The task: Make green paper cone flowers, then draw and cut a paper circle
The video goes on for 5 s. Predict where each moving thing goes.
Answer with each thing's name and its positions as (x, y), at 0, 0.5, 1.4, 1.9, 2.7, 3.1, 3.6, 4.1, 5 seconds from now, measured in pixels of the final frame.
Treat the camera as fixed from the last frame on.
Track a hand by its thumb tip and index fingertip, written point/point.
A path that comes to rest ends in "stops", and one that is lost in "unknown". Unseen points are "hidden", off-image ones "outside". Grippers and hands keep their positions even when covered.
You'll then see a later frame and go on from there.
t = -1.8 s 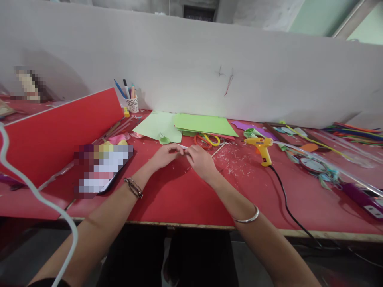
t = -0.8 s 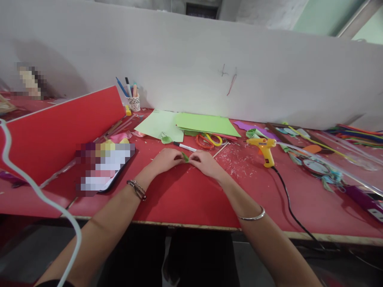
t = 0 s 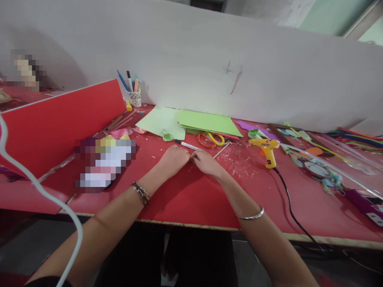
left hand: (187, 158)/(186, 162) (188, 157)/(187, 158) (188, 155)/(185, 155) (188, 156)/(186, 155) (187, 154)/(186, 154) (189, 153)/(187, 152) (188, 152)/(186, 151) (186, 150)/(186, 149) (190, 157)/(186, 157)
right hand: (193, 157)/(191, 162) (192, 159)/(190, 159) (191, 155)/(188, 157) (191, 158)/(189, 157) (190, 155)/(189, 156) (191, 154)/(189, 154) (191, 153)/(189, 154) (191, 153)/(189, 150) (194, 156)/(198, 165)

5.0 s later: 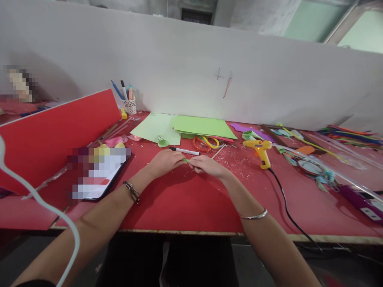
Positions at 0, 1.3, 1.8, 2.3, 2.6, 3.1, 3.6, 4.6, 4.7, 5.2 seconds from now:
bright green curled paper piece: (186, 161) (187, 158) (187, 157) (189, 157) (185, 156) (185, 161) (185, 163) (183, 157) (183, 156) (185, 149)
pale green striped paper cone: (163, 143) (163, 143) (163, 143) (163, 143) (163, 143) (163, 143) (163, 143) (163, 144) (164, 143) (177, 162)
left hand: (185, 163)/(182, 163) (185, 161)/(181, 160) (186, 158)/(180, 157) (186, 159)/(182, 157) (184, 159)/(182, 158) (156, 154)/(151, 142) (150, 150)/(141, 140) (160, 143)/(162, 142) (161, 141)/(163, 140) (185, 158)/(182, 148)
right hand: (189, 162)/(193, 170) (189, 151)/(190, 164) (190, 149)/(190, 163) (190, 149)/(191, 163) (188, 153)/(187, 155) (189, 153)/(189, 157) (188, 154)/(187, 157) (190, 156)/(186, 153) (190, 155)/(188, 151) (189, 153)/(190, 150)

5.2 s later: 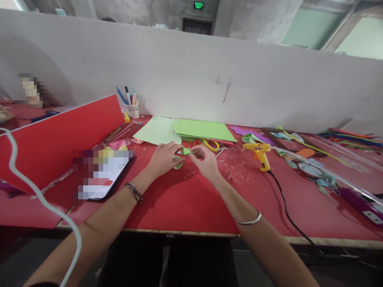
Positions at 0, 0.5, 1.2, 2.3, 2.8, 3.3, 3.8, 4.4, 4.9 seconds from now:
bright green curled paper piece: (186, 151) (187, 156) (181, 155) (180, 159) (178, 157) (178, 156) (179, 157) (182, 152) (183, 154)
left hand: (186, 160)/(183, 151) (188, 163)/(186, 161) (179, 154)/(184, 156) (181, 159)/(184, 160) (178, 158)/(184, 151) (175, 156)/(179, 155) (178, 157)/(180, 158) (179, 153)/(184, 161) (181, 162)/(186, 159)
right hand: (190, 155)/(190, 152) (189, 155)/(189, 151) (187, 158)/(184, 159) (187, 159)/(182, 155) (184, 163)/(182, 155) (185, 160)/(183, 160) (182, 165)/(184, 167) (185, 161)/(191, 161) (191, 153)/(191, 156)

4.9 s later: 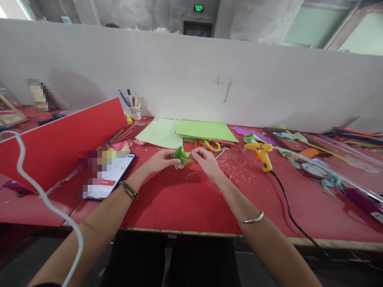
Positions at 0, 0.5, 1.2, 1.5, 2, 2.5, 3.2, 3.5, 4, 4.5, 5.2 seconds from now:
bright green curled paper piece: (184, 155) (188, 159) (180, 157) (184, 159) (184, 158) (185, 157) (190, 155) (191, 152) (189, 151) (186, 159) (187, 162)
left hand: (182, 162)/(187, 159) (184, 170)/(189, 168) (174, 154)/(181, 154) (177, 158)/(185, 158) (182, 156)/(184, 156) (181, 153)/(182, 155) (179, 163)/(183, 150) (178, 165)/(181, 160) (182, 163)/(183, 159) (182, 164)/(180, 160) (187, 172)/(189, 163)
right hand: (192, 153)/(192, 156) (192, 153)/(191, 156) (193, 154)/(192, 149) (184, 164)/(180, 151) (186, 162)/(181, 155) (187, 160)/(183, 153) (190, 158)/(190, 152) (192, 153)/(195, 150) (191, 154)/(194, 152) (185, 162)/(183, 161) (186, 158)/(185, 157)

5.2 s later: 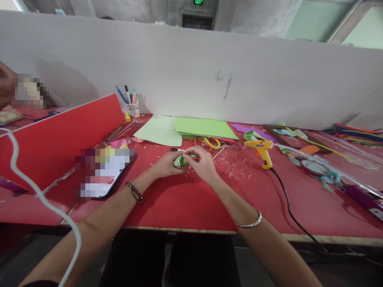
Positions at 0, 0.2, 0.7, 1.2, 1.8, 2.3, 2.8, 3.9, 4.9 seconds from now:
bright green curled paper piece: (186, 159) (186, 160) (185, 155) (183, 153) (185, 154) (181, 157) (184, 156) (194, 143) (194, 143)
pale green striped paper cone: (178, 163) (178, 162) (176, 160) (177, 161) (179, 160) (177, 160) (178, 161) hidden (174, 152)
yellow hot glue gun: (262, 149) (262, 149) (262, 149) (262, 149) (262, 149) (262, 149) (262, 149) (262, 149) (246, 129)
left hand: (187, 170)/(188, 160) (187, 170)/(188, 164) (186, 167)/(186, 163) (184, 169)/(187, 164) (184, 167)/(187, 161) (185, 165)/(187, 161) (184, 166)/(187, 158) (175, 156)/(173, 155) (177, 156)/(176, 155)
right hand: (185, 155)/(184, 155) (184, 156)/(183, 155) (185, 156)/(182, 150) (184, 157)/(181, 151) (188, 153)/(187, 149) (185, 160)/(185, 156) (184, 160)/(183, 154) (170, 152)/(157, 146) (237, 138)/(241, 141)

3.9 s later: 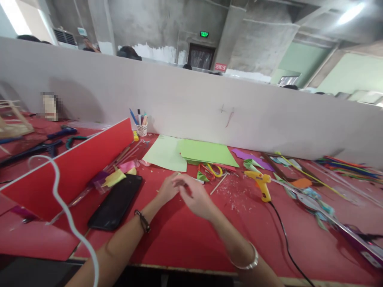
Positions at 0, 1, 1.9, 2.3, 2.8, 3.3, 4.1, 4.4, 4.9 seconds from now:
yellow hot glue gun: (261, 181) (249, 166) (212, 182) (213, 181) (213, 182) (214, 181) (216, 181) stops
right hand: (183, 188)/(173, 182) (241, 174)/(244, 176) (213, 194)/(215, 192) (215, 193)/(216, 191) (216, 194)/(216, 192) (216, 193)/(216, 188) (215, 193)/(216, 181) (217, 193)/(215, 182) (219, 191)/(217, 183)

